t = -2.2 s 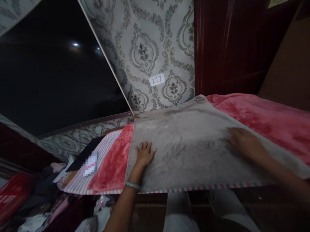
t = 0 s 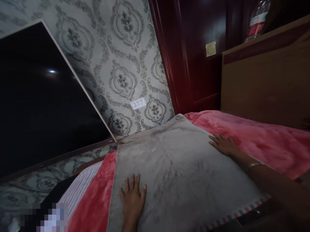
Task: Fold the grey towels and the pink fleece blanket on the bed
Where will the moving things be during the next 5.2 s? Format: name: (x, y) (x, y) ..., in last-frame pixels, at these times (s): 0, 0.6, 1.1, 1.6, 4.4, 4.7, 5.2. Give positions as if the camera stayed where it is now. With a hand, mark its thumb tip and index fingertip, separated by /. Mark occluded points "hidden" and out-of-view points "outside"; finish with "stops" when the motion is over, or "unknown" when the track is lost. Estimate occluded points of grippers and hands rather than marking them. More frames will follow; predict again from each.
left hand: (142, 187)/(138, 176) (135, 171)/(133, 166) (137, 167)/(133, 161) (136, 167)/(133, 161) (168, 182)/(162, 170) (140, 198)/(137, 184) (141, 202)/(137, 187)
right hand: (212, 142)/(211, 136) (159, 168)/(155, 159) (159, 149)/(156, 145) (193, 129)/(192, 125) (196, 176)/(190, 161) (158, 191)/(152, 177) (191, 175)/(188, 163)

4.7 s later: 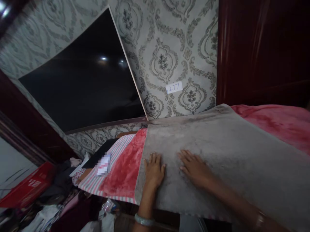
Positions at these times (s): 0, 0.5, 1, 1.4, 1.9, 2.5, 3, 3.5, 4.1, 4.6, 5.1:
left hand: (164, 165)/(162, 155) (164, 169)/(162, 158) (165, 169)/(162, 158) (164, 171)/(161, 159) (161, 139)/(156, 134) (156, 142)/(157, 137) (157, 142)/(157, 137) (158, 141)/(157, 136) (165, 163)/(163, 154) (166, 162)/(164, 153) unknown
right hand: (181, 167)/(177, 154) (222, 167)/(220, 155) (226, 162)/(222, 149) (192, 154)/(190, 147) (197, 154)/(197, 146) (165, 141)/(162, 137) (189, 129)/(189, 125) (256, 135)/(260, 126) (180, 154)/(178, 147) (294, 162)/(298, 155) unknown

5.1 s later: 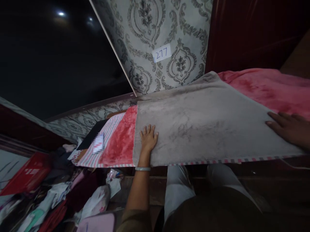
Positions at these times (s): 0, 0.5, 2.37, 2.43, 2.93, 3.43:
grey towel: (195, 119) (195, 119) (193, 119) (193, 119) (193, 121) (185, 126)

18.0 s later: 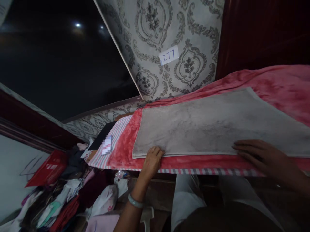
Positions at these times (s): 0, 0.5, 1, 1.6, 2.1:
left hand: (160, 154)/(164, 154) (171, 151)/(177, 150) (193, 142)/(197, 136) (205, 135)/(203, 122) (189, 122)/(188, 114)
right hand: (242, 153)/(233, 148) (238, 150)/(228, 148) (232, 134)/(225, 123) (208, 130)/(202, 121) (211, 115)/(207, 110)

